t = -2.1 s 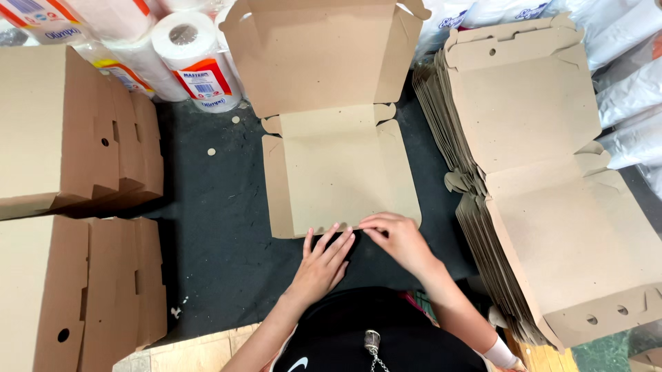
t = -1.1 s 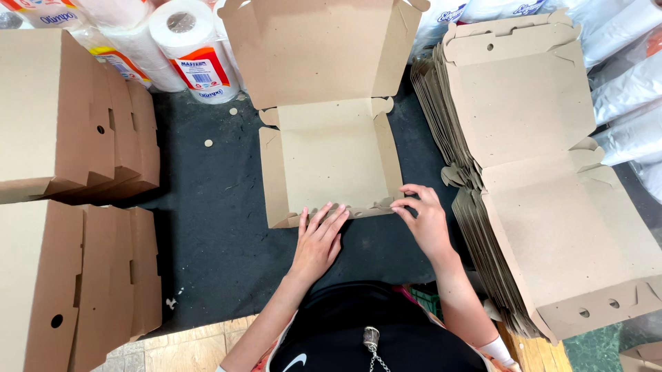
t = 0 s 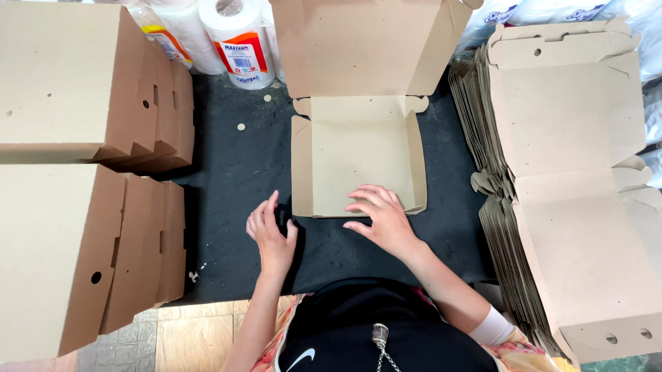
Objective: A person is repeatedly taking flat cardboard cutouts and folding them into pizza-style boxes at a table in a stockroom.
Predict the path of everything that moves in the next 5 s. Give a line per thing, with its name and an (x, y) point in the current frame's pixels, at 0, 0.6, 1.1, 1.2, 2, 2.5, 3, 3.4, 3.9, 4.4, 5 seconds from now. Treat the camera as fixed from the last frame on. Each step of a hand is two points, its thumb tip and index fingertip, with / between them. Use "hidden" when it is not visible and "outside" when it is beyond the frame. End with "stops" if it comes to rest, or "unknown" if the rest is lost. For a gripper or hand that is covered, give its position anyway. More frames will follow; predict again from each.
brown cardboard pizza box: (358, 105) (357, 106) (356, 107) (356, 107) (360, 106) (360, 104) (367, 120) (385, 122) (420, 141) (411, 142) (407, 141)
left hand: (288, 223)/(277, 195) (291, 218)/(287, 218) (298, 217)/(295, 216) (300, 216)/(297, 216) (317, 213)/(316, 213) (364, 220)/(366, 215) (332, 232)/(326, 213) (375, 241)/(383, 206) (321, 204)/(321, 199) (335, 207)/(329, 179) (338, 208)/(329, 176)
right hand: (345, 226)/(347, 212) (346, 209)/(350, 209) (337, 212)/(339, 214) (337, 212)/(340, 213) (342, 213)/(341, 204) (402, 165)/(409, 145) (440, 118)/(458, 104) (471, 129)/(463, 158) (486, 195)/(487, 196) (395, 204)/(397, 203) (392, 194)/(396, 197)

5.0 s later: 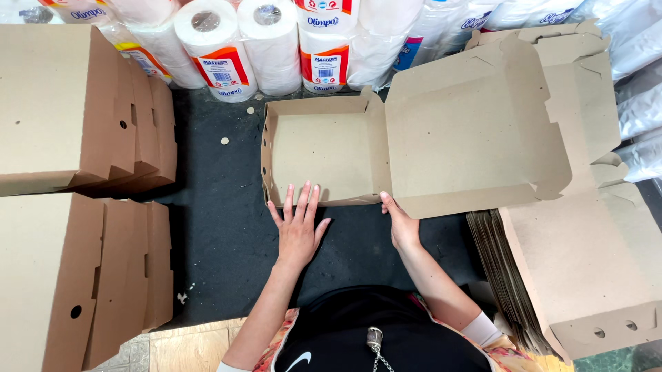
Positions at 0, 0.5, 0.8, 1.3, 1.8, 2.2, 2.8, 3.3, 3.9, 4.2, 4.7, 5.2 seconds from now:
brown cardboard pizza box: (395, 148) (390, 149) (389, 148) (388, 145) (333, 163) (305, 163) (304, 158) (304, 159) (305, 160) (305, 164) (322, 151) (337, 138)
left hand: (330, 218)/(319, 187) (329, 216)/(319, 186) (329, 216)/(319, 186) (326, 213)/(319, 186) (263, 218)/(262, 220) (300, 232)/(299, 223) (333, 205)/(330, 195) (333, 207)/(332, 200) (334, 208)/(332, 204) (336, 212)/(335, 210) (354, 92)/(337, 45) (333, 22)/(317, 25)
right hand: (382, 200)/(387, 203) (360, 195)/(373, 193) (359, 196)/(376, 192) (358, 197)/(376, 190) (382, 226)/(377, 210) (414, 225)/(418, 211) (434, 203)/(440, 194) (431, 194)/(434, 191) (417, 200)/(419, 198) (431, 191)/(428, 187) (448, 188)/(448, 167) (498, 197)/(502, 168)

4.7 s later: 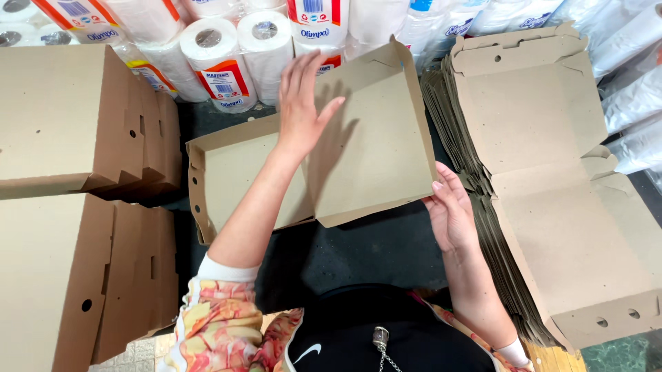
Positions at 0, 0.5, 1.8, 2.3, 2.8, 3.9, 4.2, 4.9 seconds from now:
brown cardboard pizza box: (316, 155) (328, 141) (303, 146) (310, 159) (309, 158) (316, 156) (314, 155) (335, 150)
left hand: (342, 98)/(323, 55) (319, 35)/(304, 39) (227, 212)/(227, 206) (198, 233)/(183, 235) (315, 208)/(311, 203) (333, 197)/(331, 189) (330, 199)/(326, 195) (296, 214)/(301, 207)
right hand: (436, 185)/(435, 165) (480, 188)/(484, 161) (369, 213)/(368, 203) (378, 205)/(376, 201) (380, 210)/(376, 200) (393, 207)/(377, 202) (388, 205)/(374, 199) (353, 206)/(341, 193)

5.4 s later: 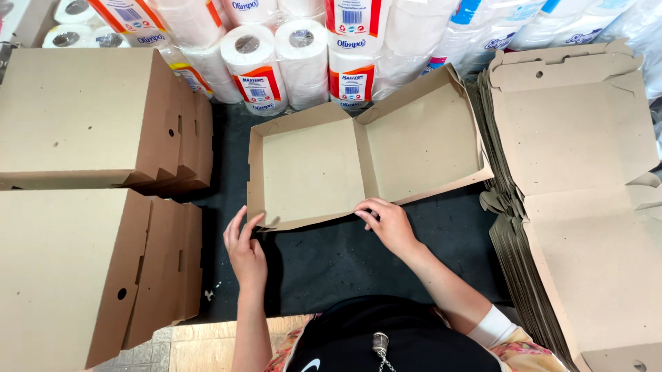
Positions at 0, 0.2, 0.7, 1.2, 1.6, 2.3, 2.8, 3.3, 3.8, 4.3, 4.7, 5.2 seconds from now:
brown cardboard pizza box: (363, 161) (365, 159) (368, 156) (368, 157) (368, 157) (369, 159) (363, 161) (344, 163) (395, 171) (374, 163) (372, 164) (371, 168)
left hand: (250, 239)/(262, 218) (257, 233)/(259, 227) (244, 231)/(244, 232) (270, 225)/(268, 226) (277, 225)/(276, 227) (281, 224)/(279, 225) (245, 219)/(238, 211) (233, 161)/(206, 154) (349, 178)/(354, 128) (331, 219)/(303, 180) (318, 204)/(314, 184) (315, 207)/(313, 187)
right hand: (360, 212)/(356, 212) (364, 208)/(359, 208) (374, 201)/(371, 202) (370, 206)/(368, 207) (367, 206)/(364, 206) (369, 207)/(365, 207) (369, 209)/(366, 210) (452, 171)/(451, 159) (454, 193)/(454, 181) (446, 206)/(438, 194) (431, 206)/(431, 194) (421, 209)/(424, 204)

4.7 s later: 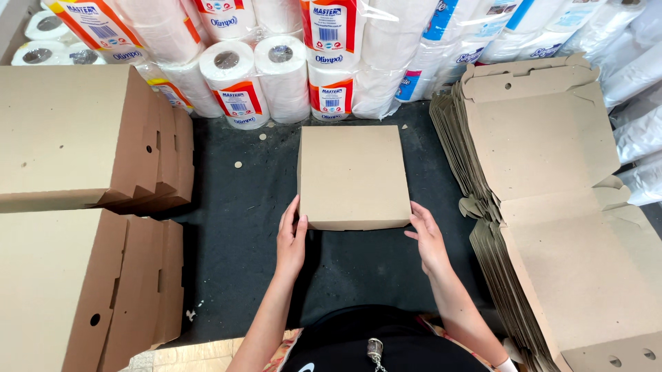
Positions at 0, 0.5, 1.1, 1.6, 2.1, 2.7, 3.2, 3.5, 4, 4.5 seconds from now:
brown cardboard pizza box: (354, 176) (353, 179) (280, 163) (77, 159) (15, 106) (32, 110) stops
left hand: (301, 218)/(297, 198) (298, 221)/(296, 200) (247, 288)/(214, 256) (125, 345)/(25, 337) (94, 237)/(3, 228) (146, 222)/(91, 200) (283, 346)/(285, 319) (290, 296)/(298, 277) (491, 248)/(502, 232) (545, 299)/(570, 284)
right hand: (413, 215)/(412, 203) (403, 218)/(406, 213) (371, 182)/(371, 183) (194, 124)/(195, 117) (92, 45)/(91, 51) (100, 74)/(106, 48) (300, 242)/(290, 242) (383, 237)/(372, 235) (486, 316)/(475, 305) outside

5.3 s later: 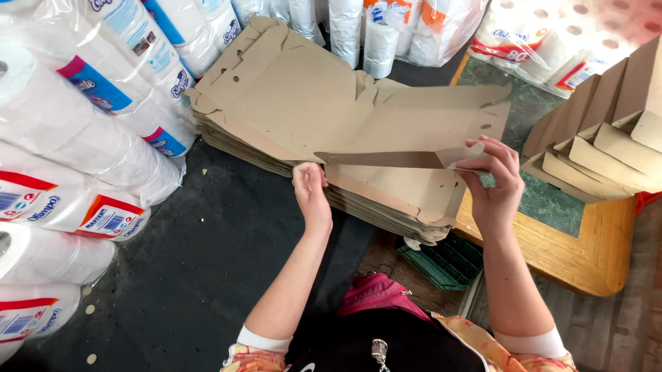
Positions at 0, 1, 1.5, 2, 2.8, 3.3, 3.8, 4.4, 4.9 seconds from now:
brown cardboard pizza box: (346, 119) (236, 179) (148, 262) (159, 247) (155, 239) stops
left hand: (312, 166)/(316, 173) (92, 209)/(89, 194) outside (14, 284)/(22, 284) (286, 313)/(245, 292) (270, 295)/(239, 282) (268, 296)/(241, 281) (276, 303)/(235, 292) outside
right hand: (453, 167)/(459, 166) (378, 242)/(358, 257) (263, 326)/(256, 335) (267, 316)/(252, 319) (255, 283)/(246, 283) (304, 227)/(283, 229) (273, 250)/(272, 248) (270, 261)/(270, 258) (240, 313)/(236, 305)

